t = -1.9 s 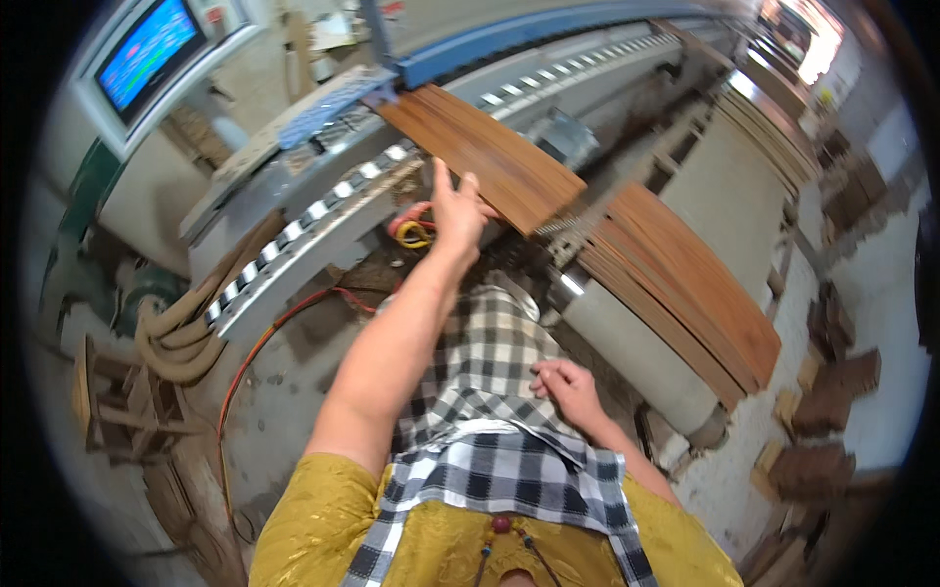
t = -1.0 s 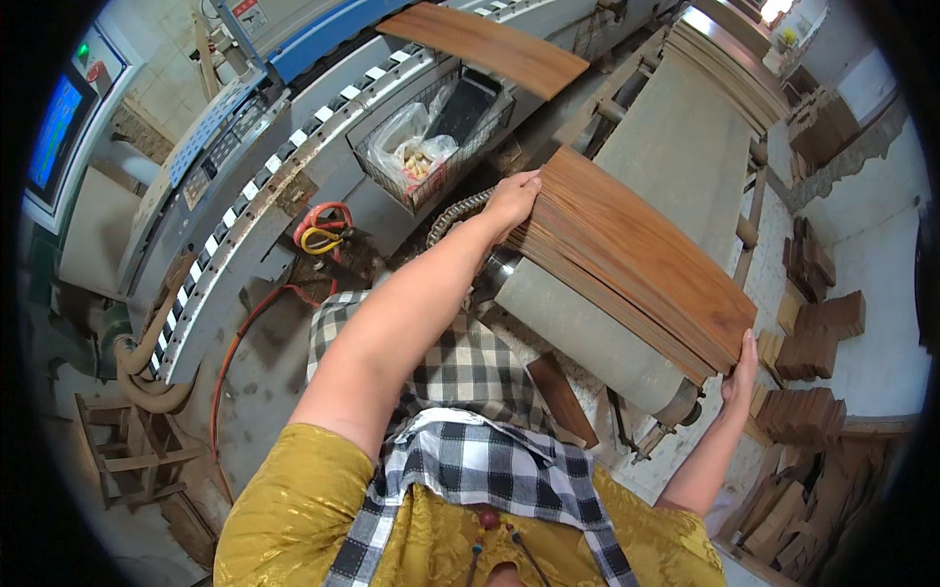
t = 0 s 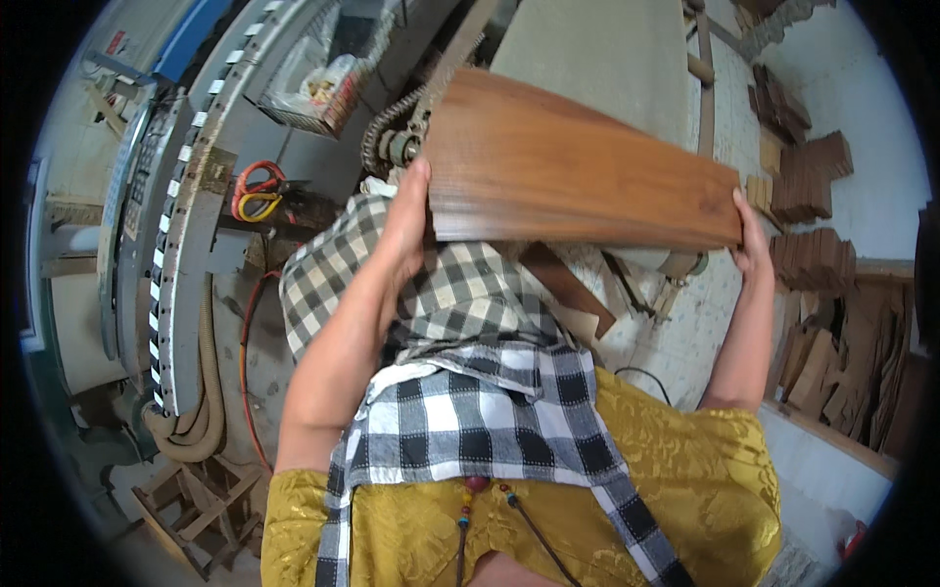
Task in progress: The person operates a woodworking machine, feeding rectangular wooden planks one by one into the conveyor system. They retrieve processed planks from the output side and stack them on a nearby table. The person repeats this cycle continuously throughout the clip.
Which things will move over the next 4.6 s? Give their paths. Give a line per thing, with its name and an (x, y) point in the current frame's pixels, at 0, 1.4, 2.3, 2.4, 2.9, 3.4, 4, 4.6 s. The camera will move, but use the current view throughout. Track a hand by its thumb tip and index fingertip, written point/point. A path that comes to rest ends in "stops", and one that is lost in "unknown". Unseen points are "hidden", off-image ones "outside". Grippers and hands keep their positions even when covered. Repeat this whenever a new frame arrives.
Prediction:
stack of brown wooden planks: (580, 173) (365, 299) (368, 317) stops
brown wooden plank: hidden hidden (127, 389) (115, 425) (104, 428) (158, 215) hidden hidden
left hand: (421, 159)/(439, 163) (245, 389)/(240, 376) (206, 325)/(194, 311) (206, 343)/(188, 333) (198, 331)/(180, 317) (226, 194)/(205, 193) (249, 212)/(225, 190) (278, 372)/(260, 370)
right hand: (739, 191)/(721, 192) (519, 220)/(516, 197) (311, 301)/(314, 317) (291, 330)/(302, 343) (350, 275)/(342, 285) (500, 200)/(484, 206) (544, 202)/(539, 185) (546, 197)/(538, 197)

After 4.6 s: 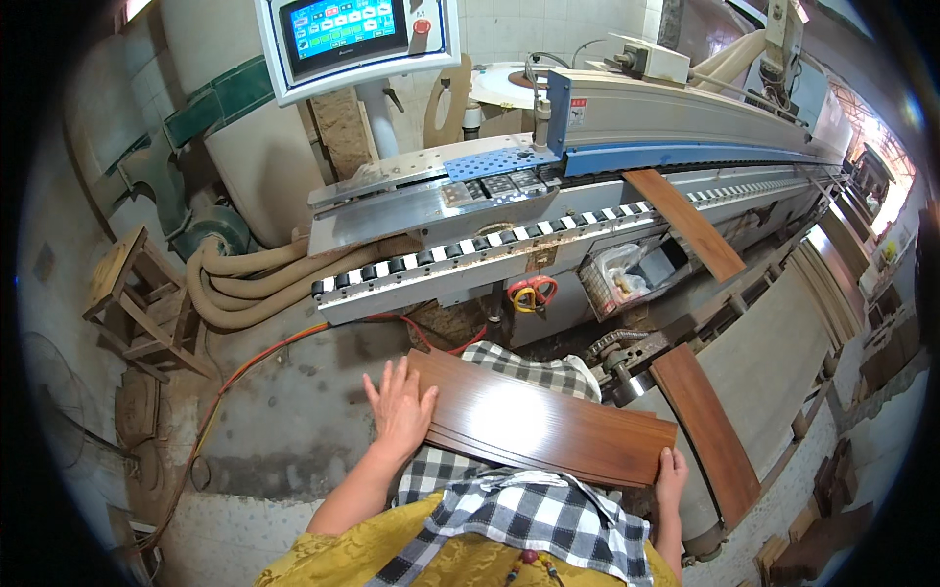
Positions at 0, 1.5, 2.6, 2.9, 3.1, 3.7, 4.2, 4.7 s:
brown wooden plank: hidden (430, 286) (569, 257) (597, 248) (605, 244) (593, 236) stops
brown wooden plank: hidden hidden hidden hidden hidden hidden (554, 418) (546, 317)
left hand: (433, 391)/(415, 374) (438, 324)/(419, 296) (535, 293)/(512, 269) (585, 279)/(555, 255) (594, 290)/(581, 265) (427, 390)/(408, 371) (449, 384)/(444, 370) (472, 286)/(461, 276)
right hand: (669, 451)/(662, 449) (528, 387)/(509, 395) (655, 434)/(641, 433) (673, 441)/(663, 438) (675, 447)/(674, 440) (664, 448)/(656, 450) (697, 451)/(684, 451) (666, 408)/(656, 403)

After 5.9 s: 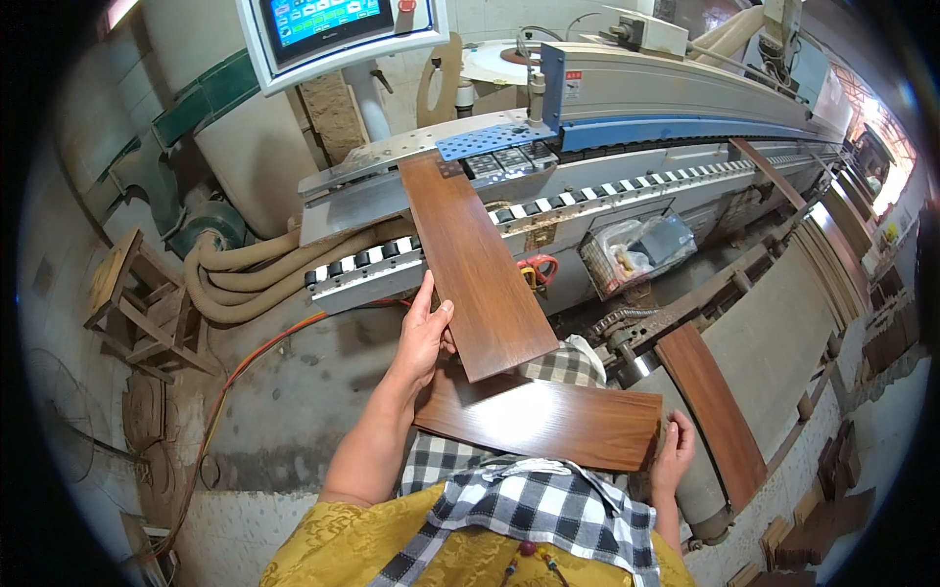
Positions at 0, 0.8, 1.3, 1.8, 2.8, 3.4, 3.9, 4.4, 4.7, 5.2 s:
brown wooden plank: (473, 264) (609, 233) (795, 178) stops
brown wooden plank: hidden hidden hidden (556, 423) (479, 285) (460, 267) (496, 263) (572, 241) (614, 228) (685, 206)
left hand: (451, 302)/(434, 274) (592, 253)/(562, 229) (455, 350)/(436, 319) (448, 385)/(431, 370) (491, 311)/(462, 285) (469, 300)/(445, 272) (476, 297)/(455, 270) (558, 269)/(530, 246) (605, 254)/(576, 231) (419, 368)/(399, 344)
right hand: (674, 425)/(673, 414) (661, 434)/(665, 423) (661, 433)/(657, 426) (681, 436)/(669, 439) (585, 374)/(565, 387) (649, 399)/(632, 397) (692, 432)/(683, 426) (684, 438)/(678, 432) (674, 441)/(670, 434) (664, 435)/(653, 431)

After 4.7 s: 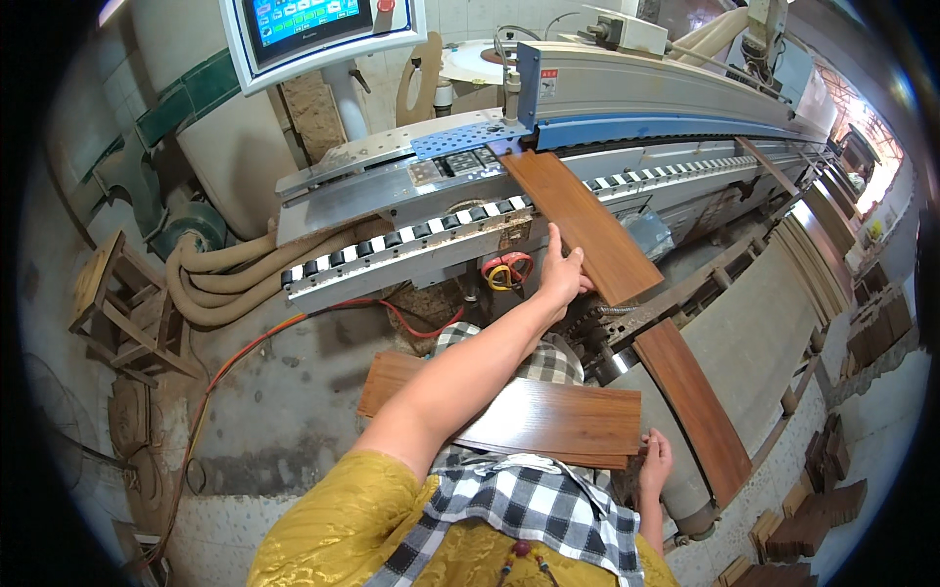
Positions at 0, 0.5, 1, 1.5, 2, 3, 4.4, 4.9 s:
stack of brown wooden planks: (508, 417) (506, 412) (502, 417) (483, 425) stops
brown wooden plank: (582, 223) (649, 198) stops
brown wooden plank: hidden hidden hidden (501, 402) (524, 324) (470, 252) (758, 170) (758, 170)
brown wooden plank: hidden hidden hidden hidden hidden hidden (547, 418) (508, 283)
left hand: (579, 251)/(550, 229) (395, 367)/(375, 343) (408, 386)/(394, 376) (390, 376)/(379, 369) (431, 278)/(413, 261) (478, 286)/(450, 257) (464, 316)/(473, 300) (486, 343)/(485, 325)
right hand: (655, 436)/(651, 430) (644, 431)/(633, 427) (655, 432)/(645, 435) (642, 435)/(647, 423) (672, 410)/(664, 404) (627, 396)/(613, 395) (661, 448)/(649, 441) (597, 372)/(577, 363)

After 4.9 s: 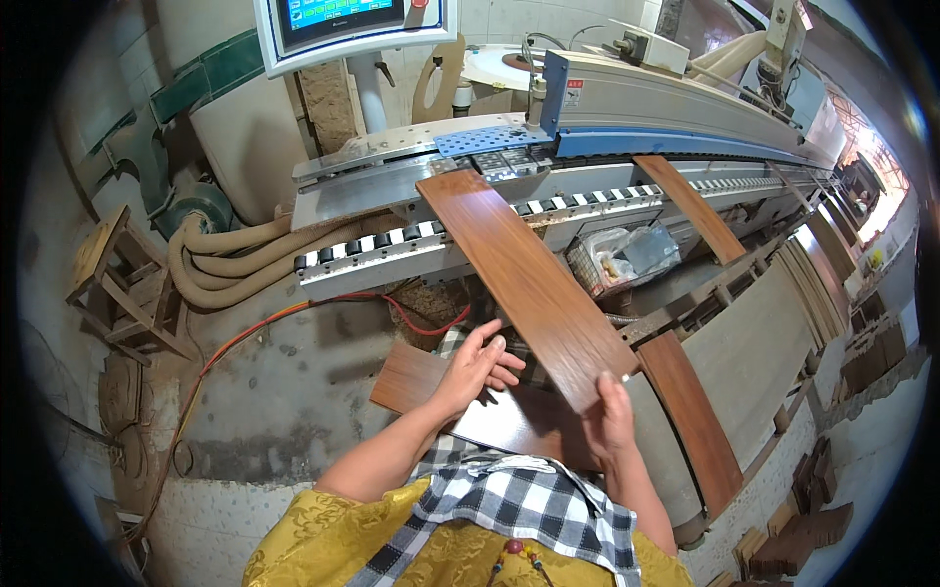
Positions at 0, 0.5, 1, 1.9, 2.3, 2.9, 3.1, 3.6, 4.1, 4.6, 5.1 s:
stack of brown wooden planks: (499, 417) (506, 415) (510, 419) (596, 414) (596, 414) (596, 414) (596, 414) (596, 414) (509, 421) (520, 420) (542, 424)
brown wooden plank: (526, 283) (479, 253) (483, 252) (490, 254) (528, 247) (613, 228) (778, 194) stops
brown wooden plank: hidden hidden hidden (535, 429) (541, 426) (560, 414) (562, 386) (498, 280) (475, 256) (500, 264) (502, 268)
left hand: (499, 342)/(497, 325) (465, 303)/(461, 286) (466, 302)/(443, 273) (468, 301)/(446, 269) (512, 287)/(488, 256) (607, 265)/(579, 237) (599, 329)/(608, 320) (507, 329)/(507, 327) (458, 296)/(436, 268) (440, 290)/(425, 259) (441, 290)/(427, 258)
right hand: (605, 376)/(585, 367) (573, 399)/(573, 383) (617, 442)/(641, 418) (636, 456)/(628, 447) (642, 461)/(633, 449) (654, 466)/(647, 451) (657, 454)/(650, 439) (570, 371)/(546, 368) (615, 409)/(613, 400) (604, 442)/(603, 437) (647, 439)/(639, 437)

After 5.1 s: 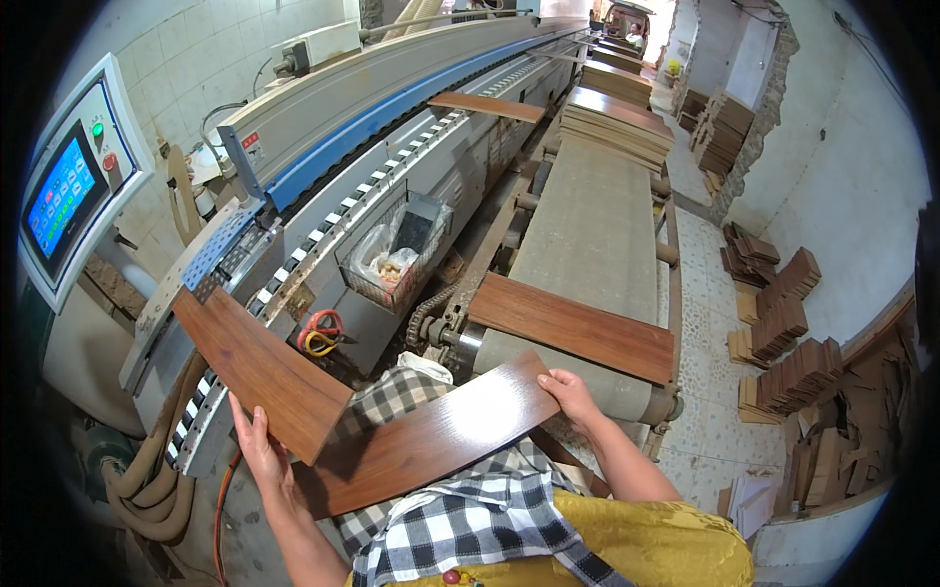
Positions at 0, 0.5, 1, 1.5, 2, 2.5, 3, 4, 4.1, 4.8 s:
stack of brown wooden planks: (426, 448) (443, 412) (443, 412) (443, 412) (443, 412) (443, 412) (424, 450) stops
brown wooden plank: (261, 370) (235, 380) (258, 335) (319, 266) (355, 140) stops
brown wooden plank: (433, 433) (432, 455) (439, 450) (444, 438) (351, 357) (253, 374) (252, 365) (254, 364) (258, 361) (310, 290)
left hand: (258, 408)/(236, 386) (266, 406)/(243, 388) (302, 347)/(274, 336) (354, 276)/(325, 273) (388, 415)/(403, 411) (277, 403)/(277, 394) (267, 395)/(242, 385) (267, 397)/(244, 382) (268, 393)/(244, 378) (324, 313)/(294, 306)
right hand: (539, 379)/(533, 382) (543, 390)/(534, 396) (543, 394)/(533, 394) (556, 389)/(541, 389) (503, 357)/(484, 355) (405, 406)/(393, 410) (525, 393)/(523, 399) (507, 396)/(502, 400) stops

